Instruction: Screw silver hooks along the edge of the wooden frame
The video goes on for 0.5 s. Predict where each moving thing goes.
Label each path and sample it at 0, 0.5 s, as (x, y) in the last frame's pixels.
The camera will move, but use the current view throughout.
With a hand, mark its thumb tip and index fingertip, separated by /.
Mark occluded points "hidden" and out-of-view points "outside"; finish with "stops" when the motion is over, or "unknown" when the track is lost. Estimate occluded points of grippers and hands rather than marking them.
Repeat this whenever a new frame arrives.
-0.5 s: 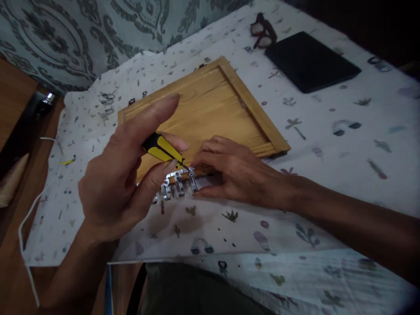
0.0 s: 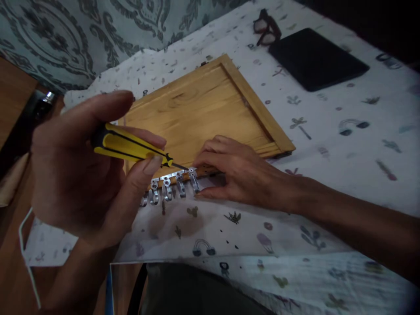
yellow and black screwdriver: (139, 150) (154, 156)
left hand: (147, 142)/(134, 135) (176, 169)/(151, 113)

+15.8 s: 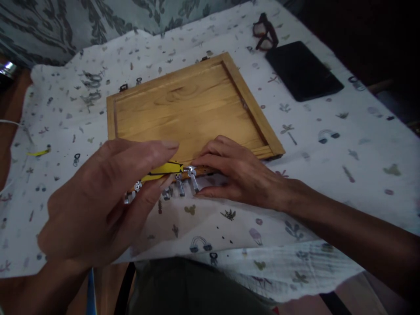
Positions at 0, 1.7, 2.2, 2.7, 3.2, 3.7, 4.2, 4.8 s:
yellow and black screwdriver: hidden hidden hidden (57, 201) (49, 213) (92, 244) (233, 105) (249, 113)
right hand: (193, 194)/(189, 168) (195, 201)/(190, 168) (193, 200)/(187, 167) (191, 198)/(188, 169) (191, 198)/(188, 169) (189, 210)/(180, 167) (196, 130)/(187, 107) (215, 124)/(212, 109)

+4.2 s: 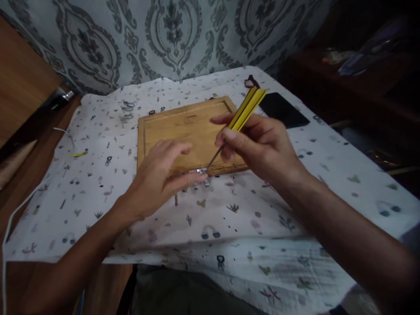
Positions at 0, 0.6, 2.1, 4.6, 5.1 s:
yellow and black screwdriver: (238, 123) (245, 130) (245, 127) (236, 134) (244, 135)
left hand: (207, 175)/(198, 148) (203, 190)/(195, 176) unknown
right hand: (220, 132)/(212, 124) (226, 134)/(223, 128) (228, 134)/(229, 128) (219, 130)/(226, 130) (231, 136)/(232, 133)

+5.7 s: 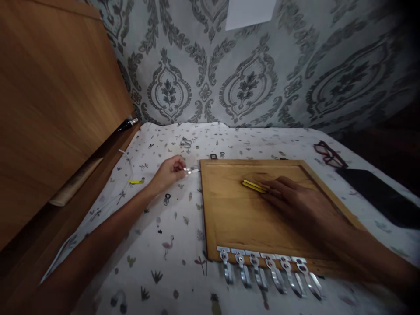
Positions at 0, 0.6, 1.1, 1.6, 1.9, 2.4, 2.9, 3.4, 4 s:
silver metal hook: (190, 171) (246, 204) (288, 212) (297, 215) (305, 219) (345, 248) (369, 313) (354, 290) (347, 287)
left hand: (188, 173)/(184, 169) (187, 166)/(195, 164) (180, 157)/(181, 154) (179, 158)/(182, 154) (168, 162)/(176, 162) (245, 202)/(244, 199) (313, 251)/(309, 255) (314, 255)/(309, 261) (309, 257)/(309, 266)
right hand: (261, 193)/(256, 190) (253, 199)/(255, 212) (301, 210)/(293, 218) (312, 211)/(301, 219) (322, 213)/(308, 218) (363, 246)/(344, 248) (381, 313)/outside (367, 308)/(338, 306) (356, 306)/(334, 312)

